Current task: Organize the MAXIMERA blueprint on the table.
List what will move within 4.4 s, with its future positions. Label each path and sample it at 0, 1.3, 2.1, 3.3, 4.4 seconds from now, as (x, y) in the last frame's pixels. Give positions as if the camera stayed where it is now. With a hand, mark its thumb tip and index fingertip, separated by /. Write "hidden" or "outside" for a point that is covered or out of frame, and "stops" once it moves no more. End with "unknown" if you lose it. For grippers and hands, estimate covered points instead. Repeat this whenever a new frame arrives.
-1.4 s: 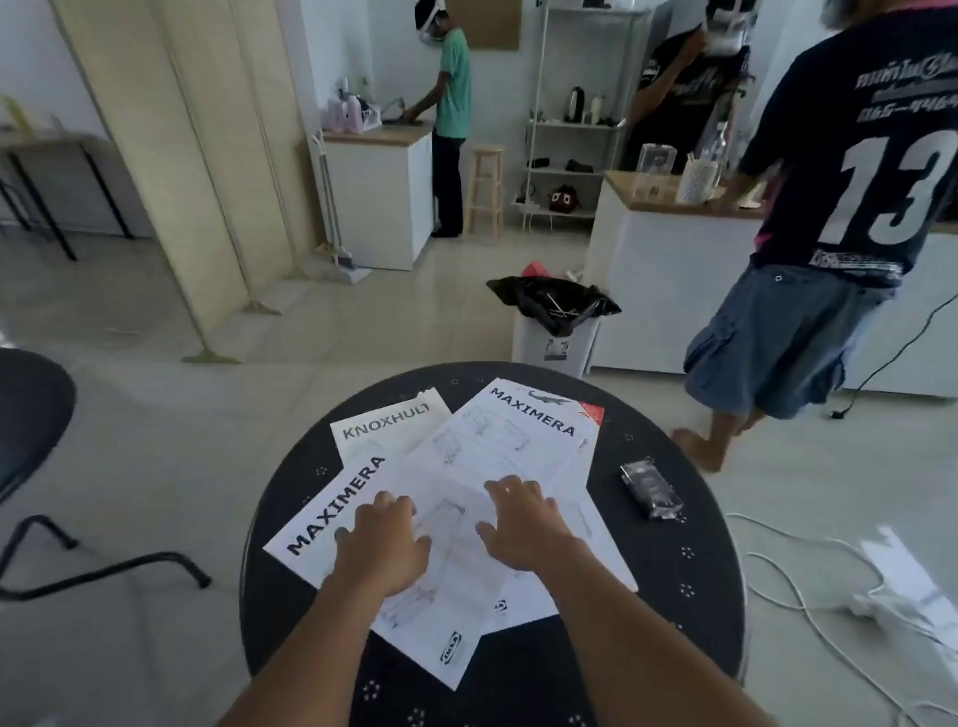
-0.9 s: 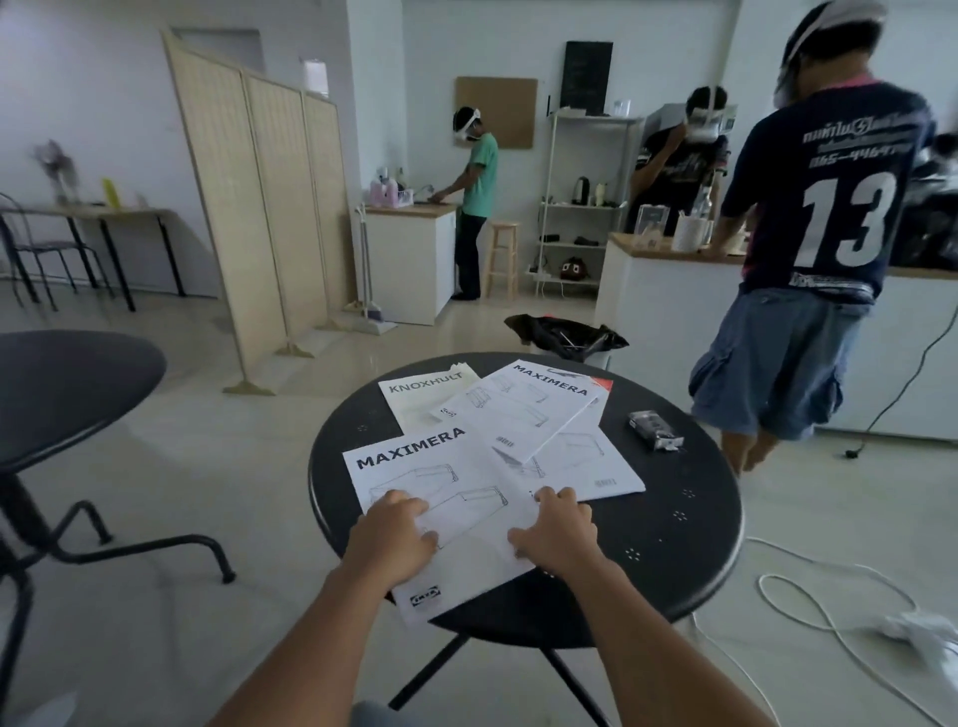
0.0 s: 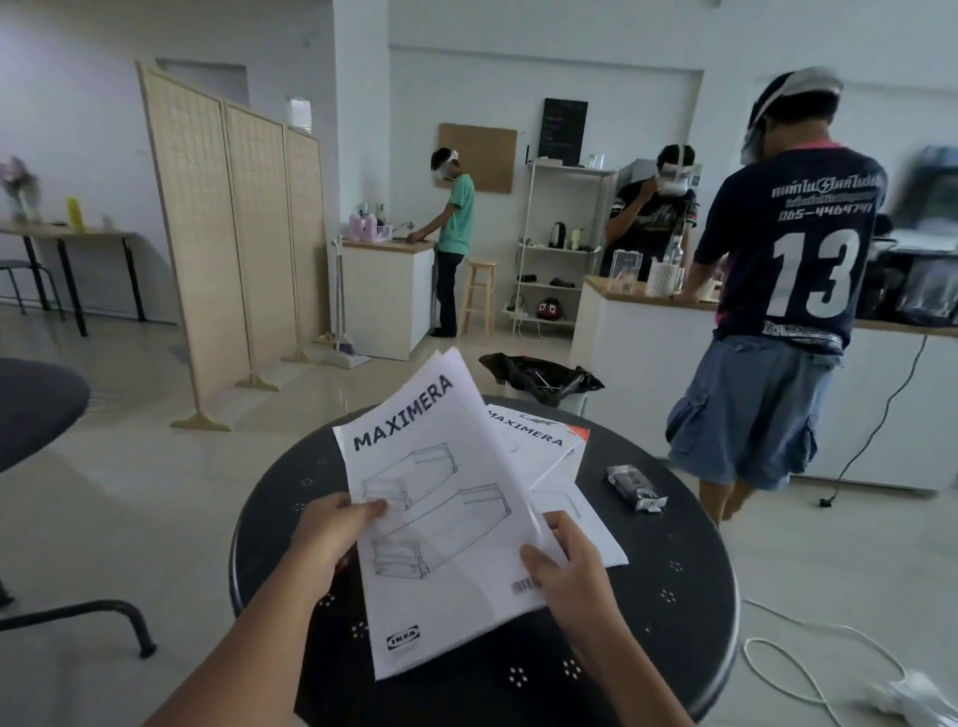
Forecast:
white MAXIMERA manual: (446, 510) (577, 423) (569, 429) (596, 422) (528, 399)
white MAXIMERA manual: (527, 445) (476, 475) (463, 478) (473, 407) (453, 343)
left hand: (384, 508)/(377, 511) (452, 456)/(429, 434) (422, 482)/(429, 459) (423, 422)/(425, 395) (477, 420)/(480, 396)
right hand: (527, 556)/(522, 540) (605, 443)/(603, 429) (599, 444)/(590, 432) (605, 442)/(608, 425) (561, 426)/(557, 422)

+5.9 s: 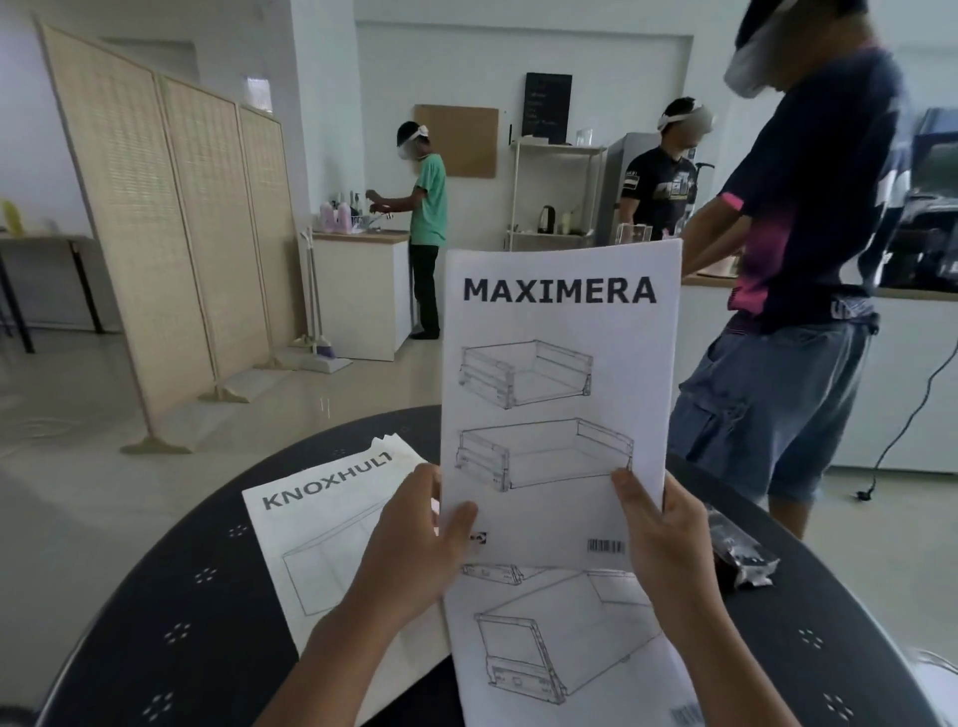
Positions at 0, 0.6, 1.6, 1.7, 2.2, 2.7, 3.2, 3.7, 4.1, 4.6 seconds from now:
white MAXIMERA manual: (557, 408) (644, 409) (672, 441) (694, 440) (658, 421) (604, 344) hidden hidden hidden hidden
white MAXIMERA manual: (557, 642) (538, 591) (486, 436) (466, 430) (513, 461) (527, 477) (527, 417) (551, 409) (556, 398) (579, 410)
left hand: (474, 500)/(463, 491) (489, 552)/(410, 482) (388, 420)/(395, 449) (364, 421)/(384, 432) (403, 438)/(417, 425) (422, 447)/(430, 429) (440, 444)/(426, 405) (464, 459)/(462, 442) (458, 463)/(462, 442) (472, 497)/(469, 491)
right hand: (622, 468)/(610, 467) (671, 460)/(662, 450) (705, 479)/(714, 436) (718, 483)/(729, 445) (681, 469)/(674, 444) (627, 473)/(586, 473) (596, 488)/(583, 469) (601, 476)/(585, 478) (606, 470)/(590, 469) (623, 463)/(613, 460)

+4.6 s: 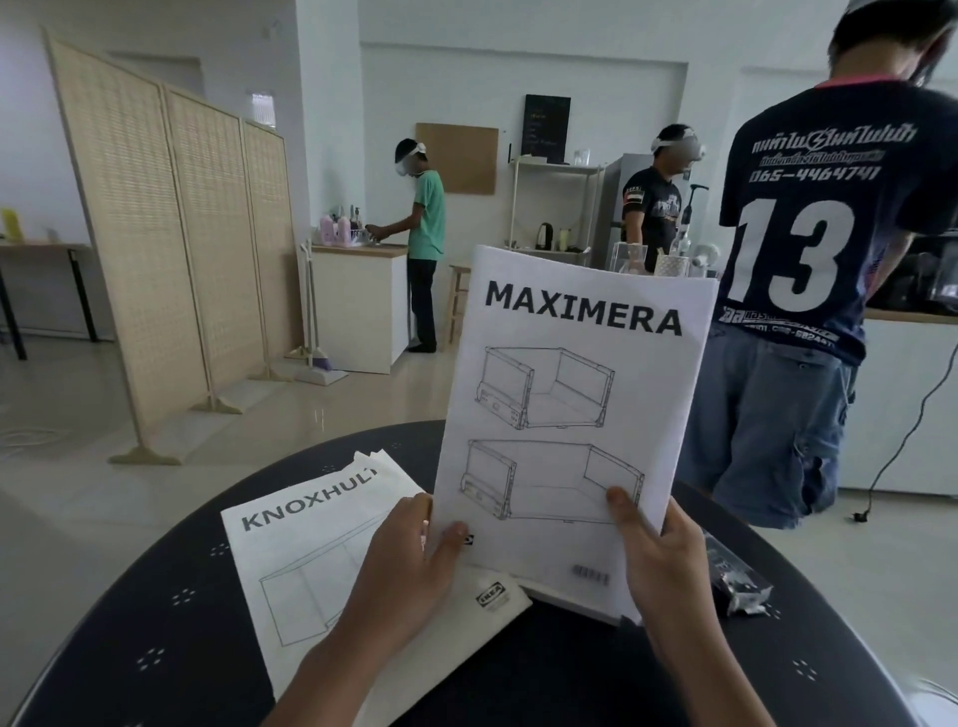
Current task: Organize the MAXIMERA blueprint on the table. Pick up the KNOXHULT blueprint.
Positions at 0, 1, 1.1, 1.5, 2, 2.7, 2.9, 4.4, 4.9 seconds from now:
white MAXIMERA manual: (566, 435) (634, 474) (635, 475) (638, 476) (660, 456) (616, 453) (583, 387) (679, 339) (651, 386)
cream KNOXHULT manual: (341, 577) (399, 576) (387, 576) (443, 576) (503, 577) (488, 523) (498, 525) (518, 431) (539, 465)
left hand: (461, 518)/(458, 511) (400, 540)/(350, 528) (386, 537)/(323, 518) (374, 564)/(313, 492) (435, 572)/(450, 526) (411, 502)/(422, 464) (418, 500)/(420, 481) (433, 487)/(437, 464) (449, 507)/(461, 499)
right hand: (614, 485)/(604, 482) (671, 495)/(660, 483) (672, 496)/(659, 479) (670, 496)/(655, 491) (668, 497)/(654, 494) (632, 493)/(611, 504) (604, 490)/(557, 508) (603, 485)/(581, 495) (608, 488)/(597, 491)

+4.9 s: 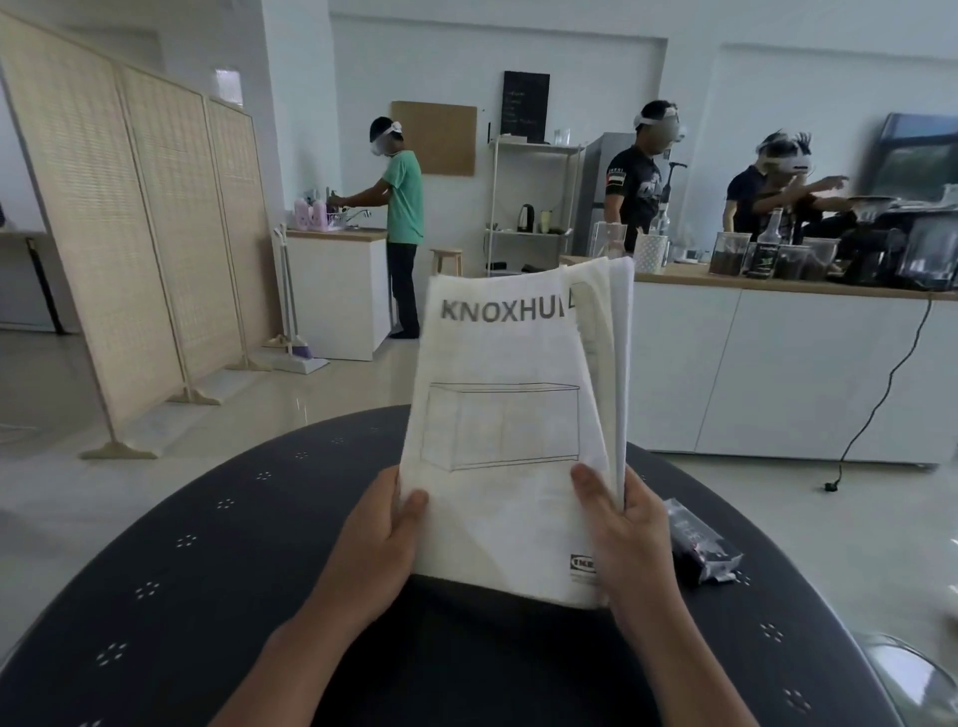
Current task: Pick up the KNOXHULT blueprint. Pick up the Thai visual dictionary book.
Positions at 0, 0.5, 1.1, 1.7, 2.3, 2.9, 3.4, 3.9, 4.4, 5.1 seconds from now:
white MAXIMERA manual: (623, 360) (706, 365) (645, 404) (662, 385) (701, 399) (753, 417) (677, 398) hidden hidden hidden
cream KNOXHULT manual: (509, 442) (579, 442) (543, 482) (547, 457) (573, 455) (615, 457) (580, 460) (499, 593) (517, 594) (608, 403)
Thai visual dictionary book: (485, 487) (485, 487) (452, 544) (427, 528) (379, 418) (341, 416) (402, 430) (459, 483) (482, 470) (457, 441)
left hand: (421, 488)/(433, 480) (437, 499)/(406, 541) (424, 517)/(375, 492) (398, 513)/(412, 494) (333, 462)/(327, 419) (307, 459)/(291, 421) (349, 467)/(351, 429) (393, 503)/(412, 490) (422, 514)/(423, 473) (410, 477)/(390, 433)
right hand: (581, 463)/(570, 467) (645, 464)/(635, 457) (606, 487)/(589, 489) (612, 480)/(601, 475) (631, 477)/(619, 470) (665, 480)/(648, 476) (634, 466)/(610, 470) (542, 486)/(535, 503) (550, 509)/(552, 486) (534, 524)/(549, 472)

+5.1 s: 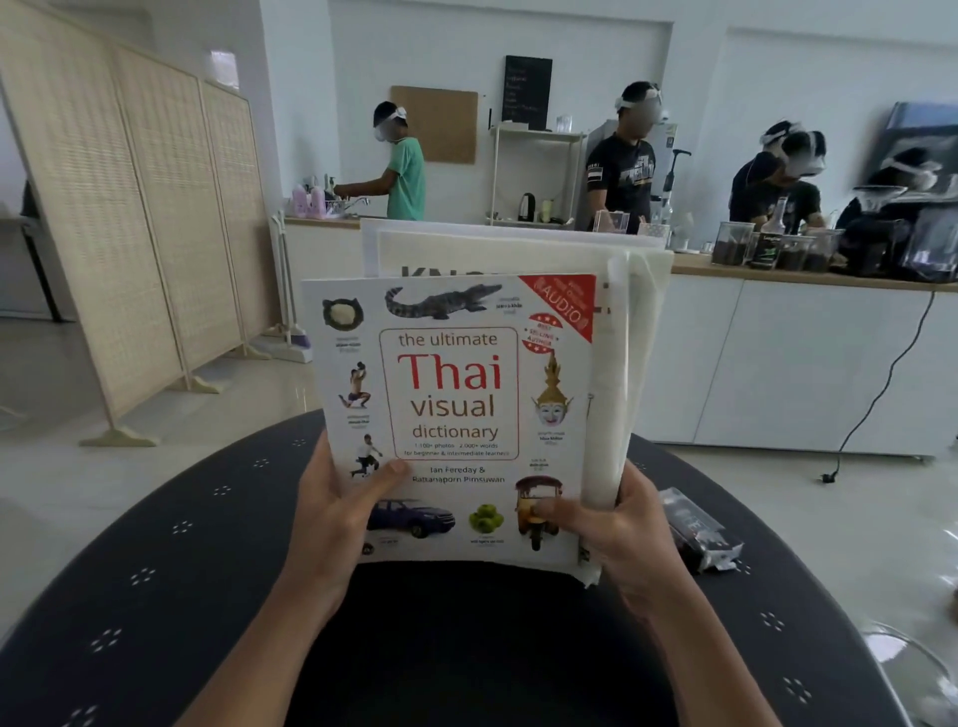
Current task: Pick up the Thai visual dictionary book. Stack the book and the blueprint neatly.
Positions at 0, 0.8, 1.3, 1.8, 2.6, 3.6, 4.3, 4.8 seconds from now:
cream KNOXHULT manual: (611, 390) (505, 274) (505, 271) (481, 336) hidden hidden hidden hidden
Thai visual dictionary book: (457, 420) (490, 425) (493, 424) (478, 464) (451, 497) (328, 488) stops
small dark plastic packet: (700, 531) (700, 531) (700, 531) (700, 531) (700, 531) (700, 531) (700, 531) (548, 516)
left hand: (408, 464)/(388, 420) (417, 474)/(417, 430) (419, 490)/(423, 439) (406, 511)/(408, 483) (390, 511)/(369, 508) (246, 504)/(237, 510) (384, 502)/(369, 477) (384, 500)/(372, 478)
right hand: (534, 512)/(550, 460) (542, 478)/(567, 445) (546, 477)/(560, 444) (541, 482)/(540, 471) (520, 522)/(521, 518) (381, 499)/(408, 490) (578, 497)/(612, 474) (592, 553)/(581, 495)

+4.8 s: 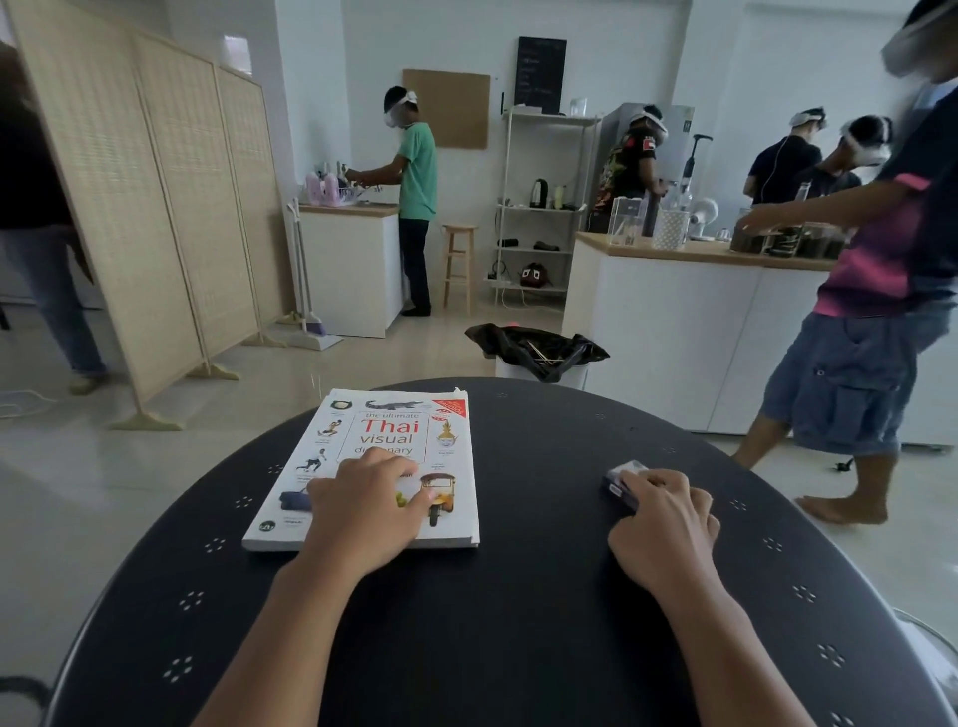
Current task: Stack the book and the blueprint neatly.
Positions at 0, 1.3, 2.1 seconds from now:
small dark plastic packet: (635, 483) (530, 490) (504, 494)
right hand: (631, 529)/(617, 476) (549, 495)/(542, 488) (533, 492)/(518, 497)

